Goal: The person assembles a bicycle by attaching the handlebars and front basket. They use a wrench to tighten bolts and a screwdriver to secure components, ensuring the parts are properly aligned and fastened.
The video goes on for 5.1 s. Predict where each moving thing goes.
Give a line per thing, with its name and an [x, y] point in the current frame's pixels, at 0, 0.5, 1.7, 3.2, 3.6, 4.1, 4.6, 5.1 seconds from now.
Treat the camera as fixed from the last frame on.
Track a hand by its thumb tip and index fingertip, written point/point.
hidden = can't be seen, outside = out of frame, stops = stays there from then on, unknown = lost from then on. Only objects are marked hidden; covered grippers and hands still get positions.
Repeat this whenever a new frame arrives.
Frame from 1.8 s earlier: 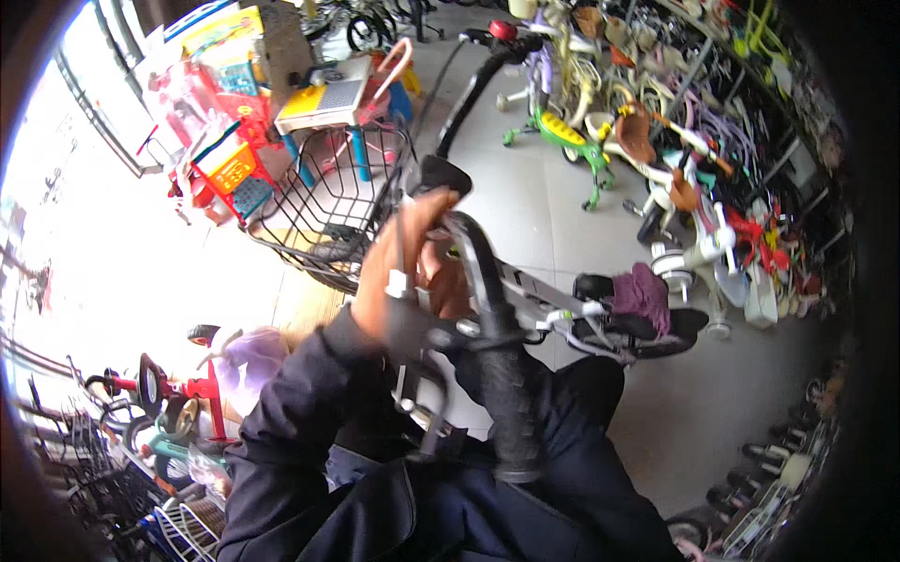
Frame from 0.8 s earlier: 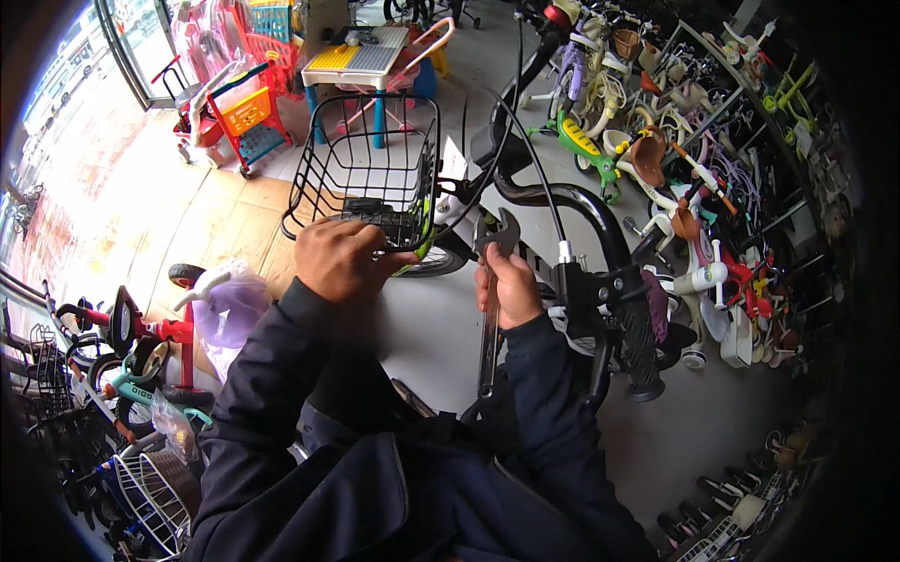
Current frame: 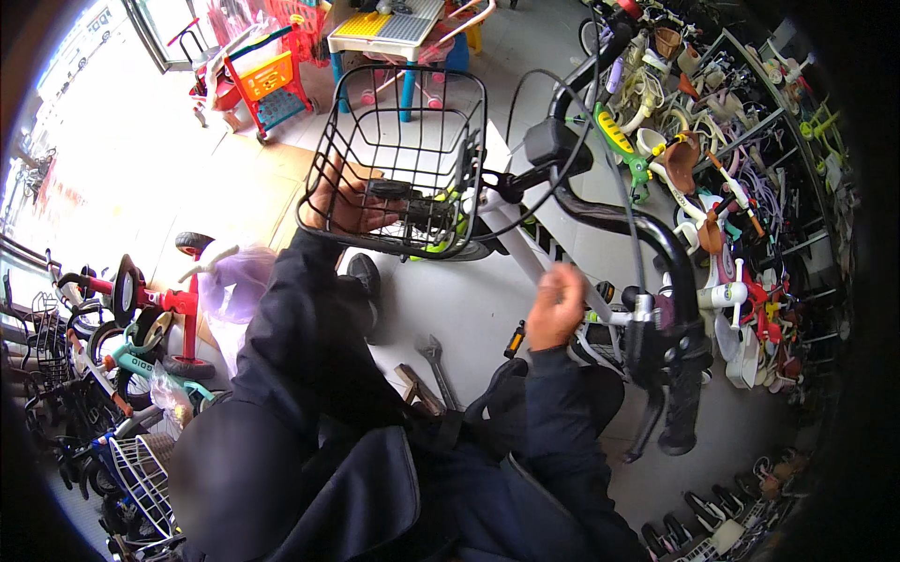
white and green children's bicycle with black basket: [506, 225] [585, 258] [596, 274] [576, 257] stops
red-handled screwdriver: hidden hidden [402, 339] [347, 365] [248, 256] [528, 361] [616, 338] [575, 325]
small open-end wrench: hidden hidden hidden hidden [282, 257] [530, 383] [536, 335] [510, 263]
left hand: [332, 157]/[382, 183] [404, 186]/[451, 207] [440, 177]/[469, 209] [358, 367]/[351, 373] [287, 262]/[284, 260] [510, 401]/[516, 392] [534, 352]/[537, 343] [517, 276]/[511, 269]
right hand: [540, 280]/[550, 269] [618, 259]/[608, 263] [501, 342]/[509, 332] [472, 413]/[478, 402] [469, 379]/[473, 368] [543, 399]/[529, 368] [644, 336]/[635, 332] [588, 306]/[577, 307]

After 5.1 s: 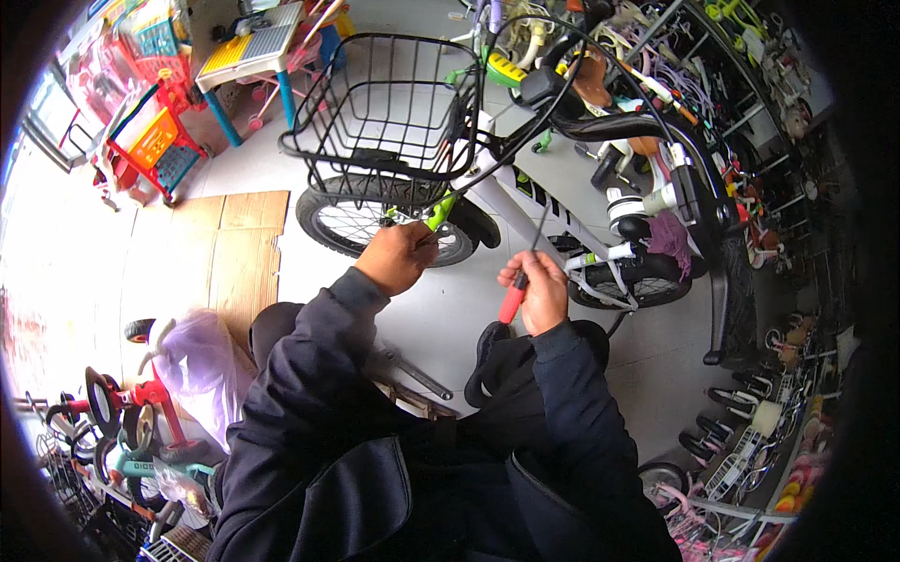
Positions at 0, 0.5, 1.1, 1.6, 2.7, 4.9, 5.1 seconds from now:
red-handled screwdriver: [523, 277] [446, 274] [426, 280] [397, 286] [377, 245] [444, 251] [443, 253]
small open-end wrench: [426, 239] [458, 283] [449, 287] [449, 285] [474, 240] [463, 220] [461, 223]
left hand: [438, 249]/[430, 245] [460, 301]/[455, 295] [450, 279]/[460, 282] [417, 270]/[430, 271] [379, 231]/[378, 231] [424, 219]/[444, 218] [427, 220]/[446, 218]
right hand: [529, 253]/[518, 259] [488, 261]/[480, 264] [438, 316]/[435, 315] [457, 289]/[457, 307] [485, 248]/[488, 260] [466, 232]/[467, 223] [458, 239]/[464, 227]

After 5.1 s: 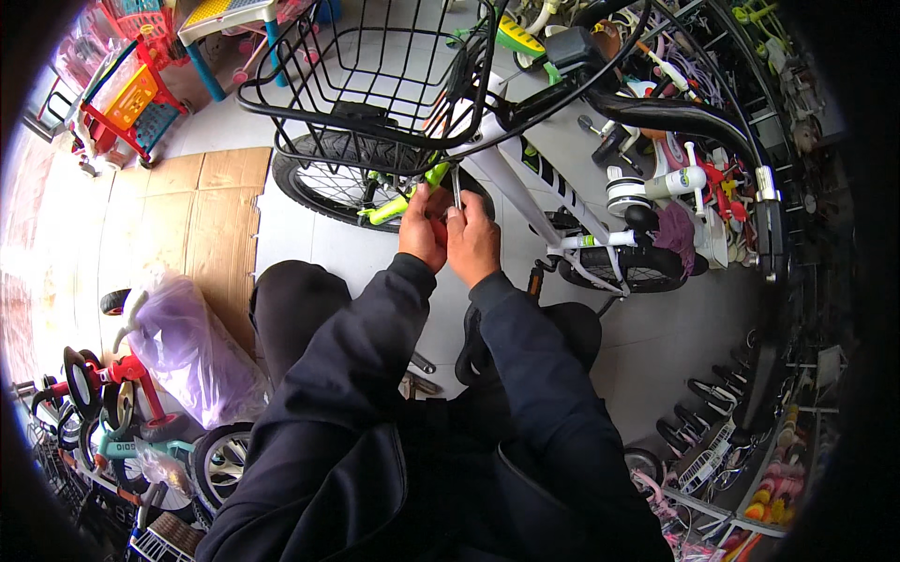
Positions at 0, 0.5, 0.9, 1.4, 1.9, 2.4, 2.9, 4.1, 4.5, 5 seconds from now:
white and green children's bicycle with black basket: [499, 171] [499, 171] [499, 171] [499, 171] [499, 171] [499, 171] [499, 171] [499, 171] [511, 172] [515, 185]
red-handled screwdriver: [435, 222] [433, 215] [430, 211] [431, 211] [429, 212] [431, 214] [430, 217] [359, 231] [365, 207] [370, 204]
left hand: [419, 185]/[441, 184] [420, 186]/[441, 190] [418, 186]/[438, 186] [417, 187]/[439, 187] [417, 186]/[441, 188] [415, 186]/[439, 188] [420, 186]/[447, 189] [386, 226]/[390, 235] [390, 211]/[391, 221] [399, 199]/[404, 210]
right hand: [453, 209]/[460, 195] [449, 212]/[458, 194] [438, 219]/[453, 191] [441, 219]/[453, 192] [435, 219]/[451, 192] [447, 212]/[453, 196] [476, 186]/[467, 187] [656, 47]/[641, 54] outside outside

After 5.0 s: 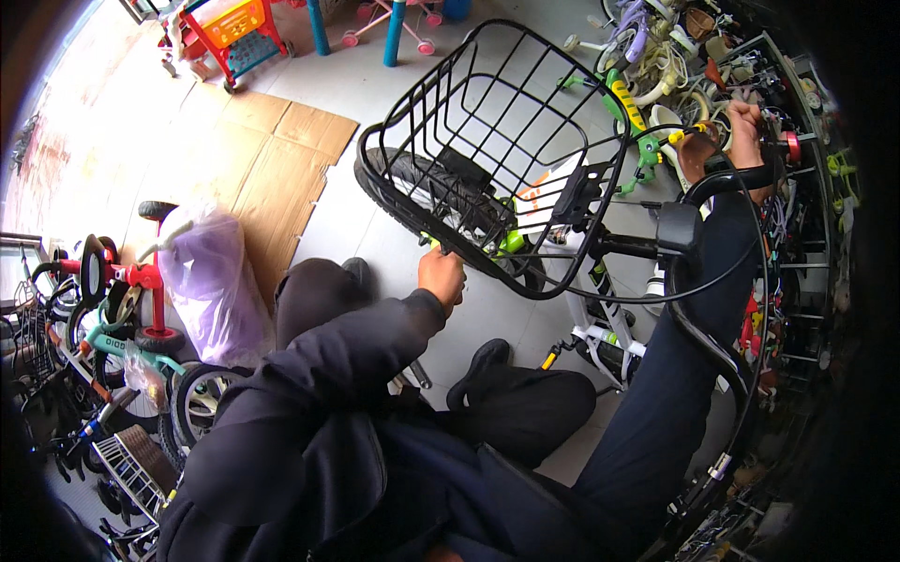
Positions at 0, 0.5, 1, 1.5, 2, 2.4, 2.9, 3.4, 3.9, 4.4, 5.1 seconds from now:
white and green children's bicycle with black basket: [570, 267] [568, 256] [564, 259] [564, 259] [564, 259] [561, 251] [560, 253] [564, 257] [564, 259] stops
red-handled screwdriver: [439, 249] [442, 246] [437, 265] [438, 297] [465, 371] stops
small open-end wrench: hidden hidden hidden [478, 310] [494, 302] [519, 293] [533, 278] [535, 260] [515, 258] [531, 259] [521, 265]
left hand: [464, 240]/[463, 251] [465, 244]/[465, 254] [465, 253]/[476, 268] [459, 290]/[470, 301] [460, 280]/[444, 274] [455, 201]/[463, 201] [464, 216]/[467, 197] [477, 204]/[479, 205] [476, 215]/[475, 212] [471, 215]/[485, 203] [478, 211]/[486, 209]
right hand: [773, 124]/[755, 93] [761, 164]/[725, 126] [547, 307]/[536, 308] [486, 322]/[486, 332] [503, 318]/[500, 326] [524, 310]/[515, 319] [532, 295]/[521, 302] [537, 265]/[535, 270] [504, 270]/[508, 278] [527, 269]/[524, 273] [509, 277]/[508, 288]

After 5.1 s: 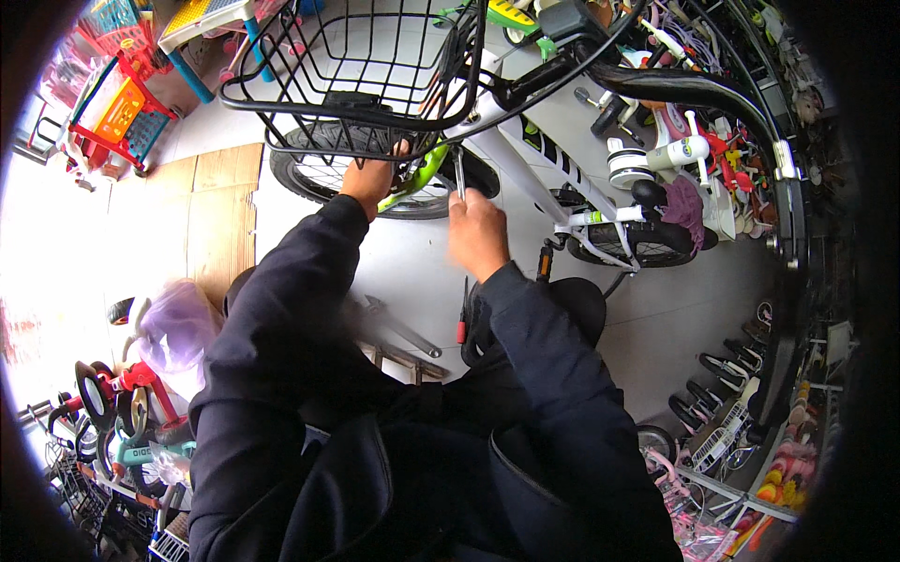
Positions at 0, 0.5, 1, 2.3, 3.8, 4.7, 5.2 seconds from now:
small open-end wrench: [460, 180] [446, 179] [467, 162] [476, 158] [460, 186] [495, 186] [496, 187]
left hand: [396, 152]/[404, 148] [407, 143]/[400, 156] [408, 138]/[400, 160] [409, 138]/[410, 156] [409, 142]/[403, 154] [409, 142]/[389, 142] [413, 147]/[418, 129]
right hand: [453, 196]/[460, 210] [438, 193]/[444, 202] [470, 175]/[465, 186] [483, 163]/[475, 175] [456, 208]/[453, 219] [480, 198]/[488, 215] [478, 195]/[484, 218]

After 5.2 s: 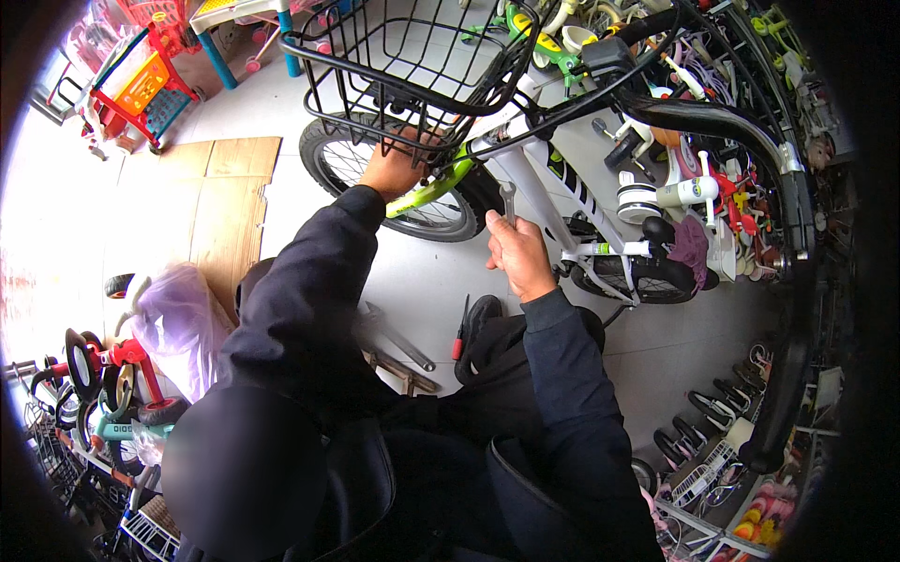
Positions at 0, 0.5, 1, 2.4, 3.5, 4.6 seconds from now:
small open-end wrench: [509, 208] [504, 207] [494, 199] [466, 204] [474, 197] [474, 197]
right hand: [491, 214]/[494, 237] [489, 211]/[495, 237] [495, 209]/[484, 223] [474, 197]/[470, 206] [464, 210]/[465, 216] [461, 210]/[463, 216]

